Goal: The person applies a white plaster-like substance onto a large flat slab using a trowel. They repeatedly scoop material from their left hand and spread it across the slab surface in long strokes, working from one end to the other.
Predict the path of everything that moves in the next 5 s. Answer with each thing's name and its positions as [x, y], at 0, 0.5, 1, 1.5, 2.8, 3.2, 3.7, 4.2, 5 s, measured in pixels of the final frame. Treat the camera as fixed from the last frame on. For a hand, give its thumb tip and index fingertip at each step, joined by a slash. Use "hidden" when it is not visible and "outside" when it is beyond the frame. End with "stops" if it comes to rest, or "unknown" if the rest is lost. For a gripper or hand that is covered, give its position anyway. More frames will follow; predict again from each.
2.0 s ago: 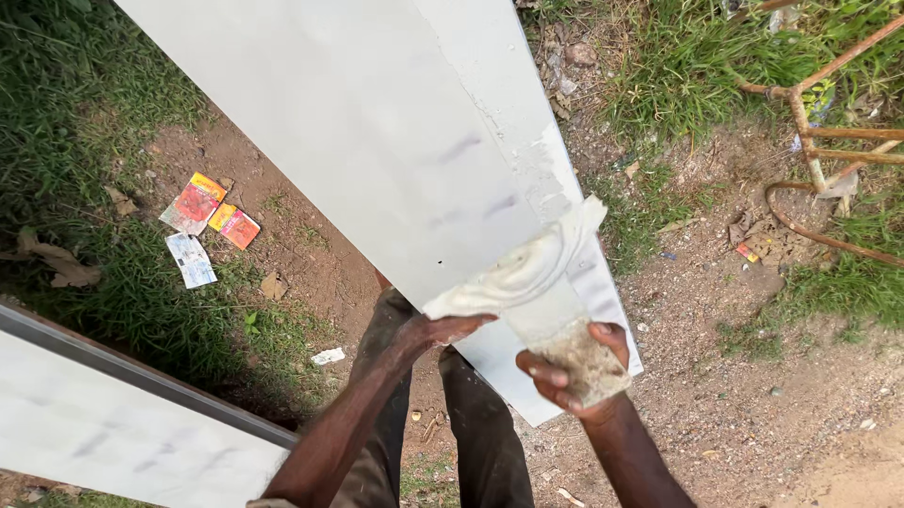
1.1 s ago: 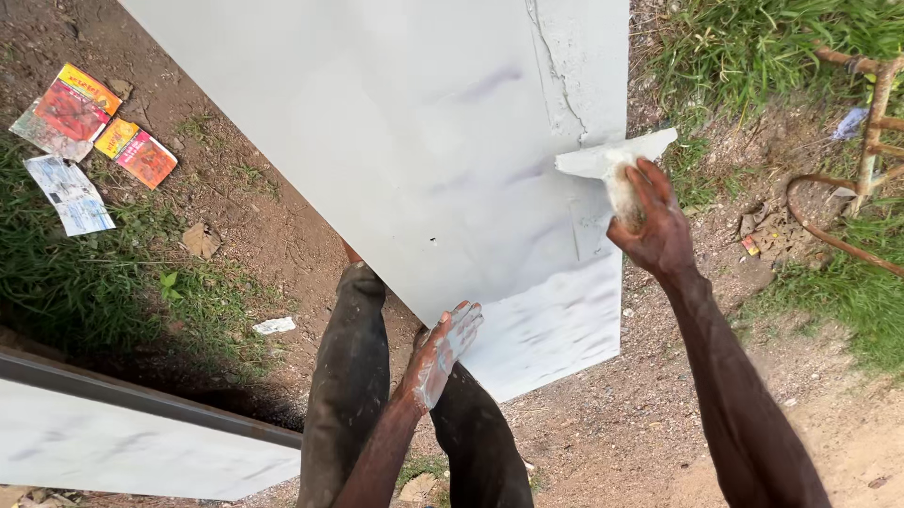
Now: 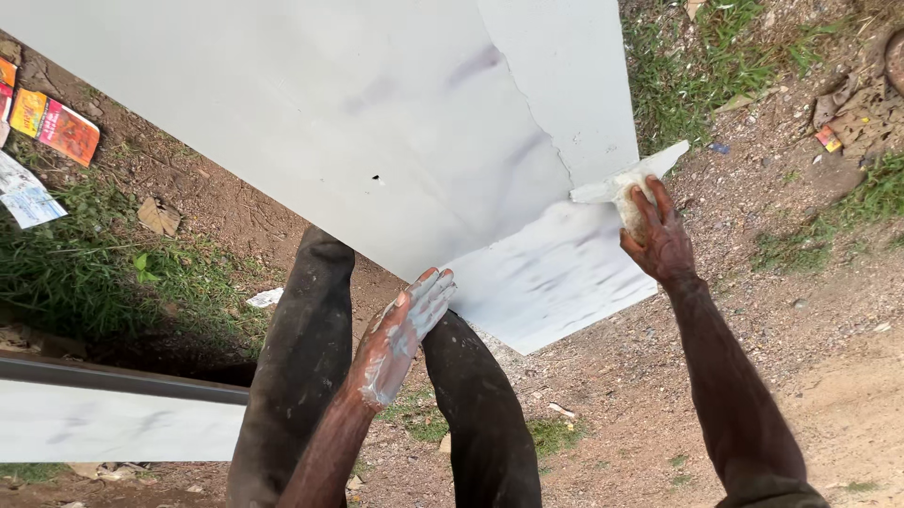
white T-shaped plastic trowel: [631, 193] [597, 360] [777, 371] hidden hidden hidden hidden hidden hidden
lump of grey-white putty: hidden [543, 291] outside hidden outside outside hidden hidden outside
left hand: [402, 293]/[431, 272] [495, 215]/[588, 207] unknown
right hand: [622, 232]/[634, 185] [575, 430]/[608, 353] outside/[718, 324] unknown

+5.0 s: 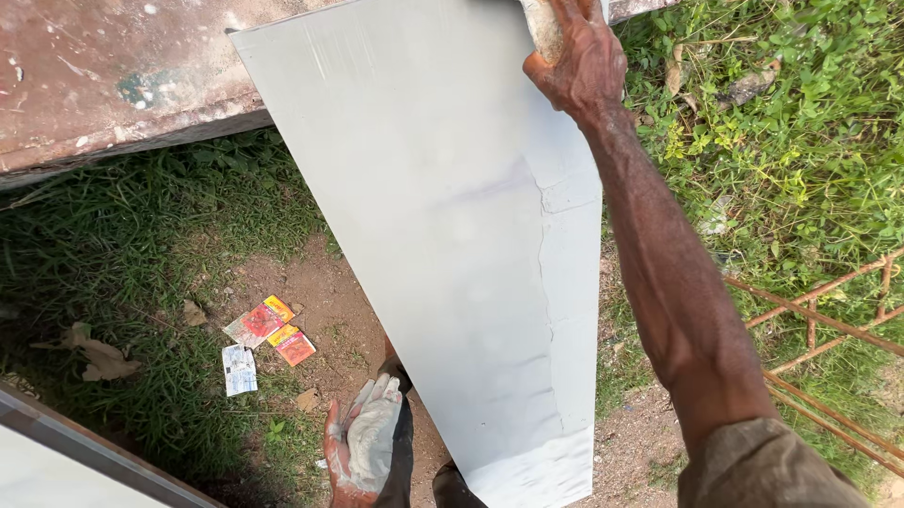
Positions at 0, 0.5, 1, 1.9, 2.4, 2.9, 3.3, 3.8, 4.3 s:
white T-shaped plastic trowel: [542, 20] [538, 31] [554, 221] [579, 462] outside outside outside outside outside
lump of grey-white putty: [371, 440] [383, 447] [415, 479] outside outside outside outside outside outside
left hand: [332, 402]/[373, 386] [340, 407]/[384, 387] [375, 439]/[417, 412] [481, 497]/[494, 486] outside outside outside outside outside
right hand: [539, 60]/outside [533, 61]/[554, 8] [554, 265]/[566, 220] [578, 484]/[584, 457] outside outside outside outside outside

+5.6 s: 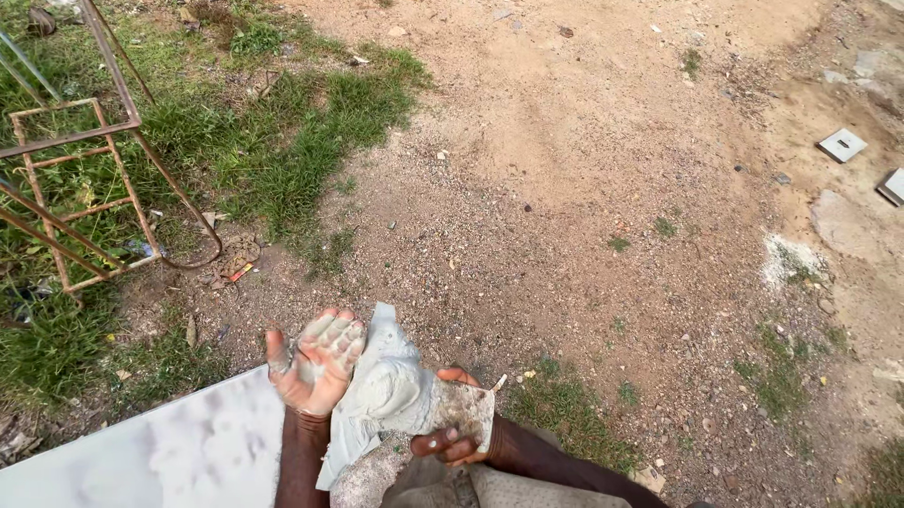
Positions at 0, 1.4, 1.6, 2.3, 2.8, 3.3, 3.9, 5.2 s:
white T-shaped plastic trowel: [410, 398] [157, 49] [108, 84] [32, 212] outside [31, 386] [136, 317] [324, 370]
lump of grey-white putty: [384, 391] [144, 164] [104, 127] [7, 217] [74, 296] [131, 260] [178, 270] [204, 318]
left hand: [267, 328]/[338, 306] [96, 192]/[88, 160] [51, 171]/[33, 114] outside [101, 311]/[51, 348] [170, 245]/[166, 288] [211, 255]/[217, 284] [223, 308]/[219, 328]
right hand: [445, 374]/[399, 410] [194, 59]/[160, 72] [143, 66]/[102, 96] outside/[11, 221] outside outside/[41, 395] [109, 311]/[145, 324] [314, 374]/[333, 370]

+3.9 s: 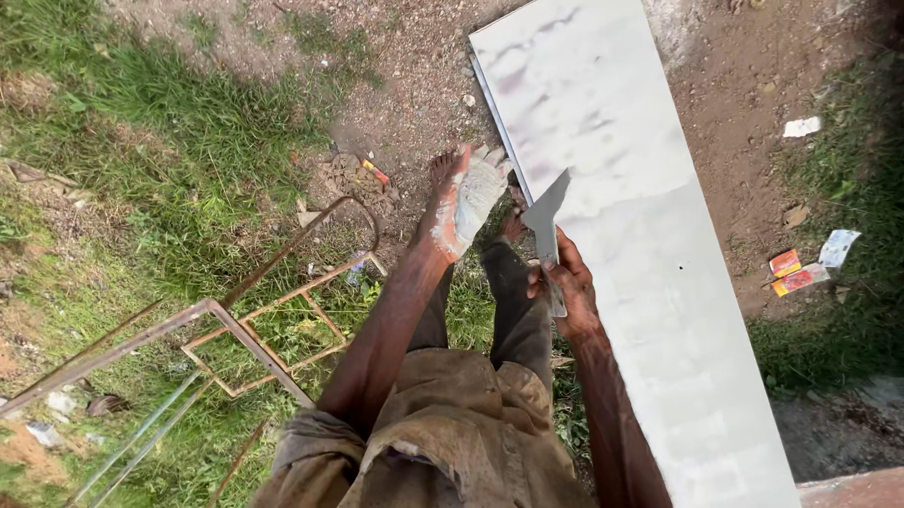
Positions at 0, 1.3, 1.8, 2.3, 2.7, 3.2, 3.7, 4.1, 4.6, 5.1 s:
white T-shaped plastic trowel: [547, 233] [510, 48] [505, 43] [500, 42] [518, 87] [494, 38] [490, 38] [491, 142] [515, 184] [506, 65]
lump of grey-white putty: [476, 198] [468, 188] [468, 177] [464, 177] [457, 181] [458, 180] [455, 173] [457, 173] [471, 165] [457, 165]
left hand: [457, 152]/[486, 147] [455, 169]/[473, 173] [452, 158]/[472, 164] [452, 158]/[470, 164] [437, 163]/[454, 162] [438, 161]/[455, 159] [434, 156]/[453, 156] [430, 161]/[455, 150] [449, 149]/[474, 141] [436, 145]/[456, 141]
right hand: [548, 261]/[549, 224] [515, 61]/[512, 33] [510, 57]/[510, 30] [510, 69]/[509, 39] [519, 123]/[518, 92] [496, 67]/[496, 37] [490, 74]/[494, 41] [496, 170]/[493, 134] [515, 213]/[515, 184] [509, 95]/[511, 65]

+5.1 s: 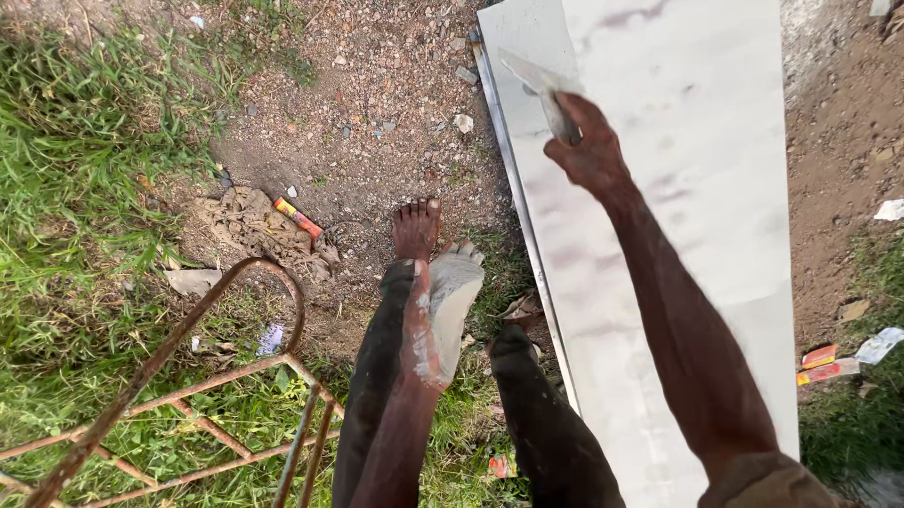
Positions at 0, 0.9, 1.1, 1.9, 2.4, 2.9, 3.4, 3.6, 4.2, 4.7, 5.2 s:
white T-shaped plastic trowel: [551, 96] [560, 159] [560, 213] [573, 217] [573, 231] [580, 334] [667, 439] [763, 507] outside [727, 441] [678, 319]
lump of grey-white putty: [452, 303] [439, 299] [442, 308] [468, 327] [457, 327] [473, 339] [577, 388] [700, 479] outside [750, 447] [587, 231]
left hand: [413, 266]/[451, 243] [402, 267]/[438, 247] [408, 275]/[440, 252] [436, 290]/[466, 263] [427, 295]/[456, 269] [448, 310]/[472, 286] [566, 397]/[576, 350] [702, 491]/[710, 411] outside [701, 405]/[795, 335] [513, 148]/[623, 152]
right hand: [547, 151]/[559, 97] [549, 209]/[560, 167] [550, 256]/[565, 216] [568, 262]/[575, 217] [567, 275]/[576, 233] [563, 373]/[579, 339] [678, 499]/[665, 428] outside/[744, 481] outside outside/[750, 457] [693, 377]/[678, 296]

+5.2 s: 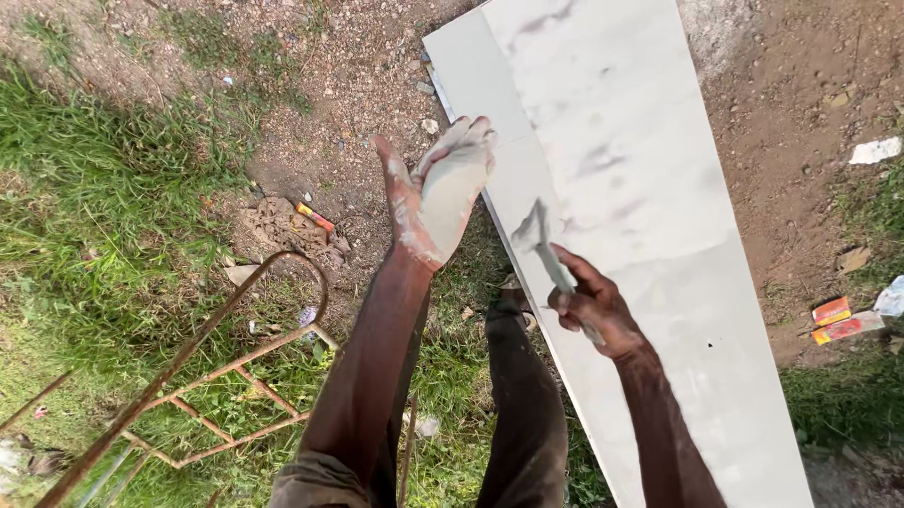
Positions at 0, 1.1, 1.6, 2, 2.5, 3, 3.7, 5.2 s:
white T-shaped plastic trowel: [548, 254] [529, 34] [536, 68] [563, 156] [518, 275] [569, 170] [582, 204] [531, 211]
lump of grey-white putty: [452, 195] [455, 223] [454, 228] [448, 239] [486, 259] [552, 149] hidden [425, 225]
left hand: [386, 148]/[472, 141] [433, 190]/[467, 193] [433, 195]/[464, 194] [427, 204]/[457, 198] [462, 231]/[510, 235] [434, 213]/[447, 207] [453, 218]/[474, 213] [371, 193]/[417, 172]
right hand: [559, 294]/[549, 238] [534, 50]/[543, 40] [543, 112]/[544, 69] [557, 196]/[566, 160] [537, 292]/[519, 268] [575, 213]/[575, 173] [577, 246]/[581, 210] [527, 251]/[521, 218]

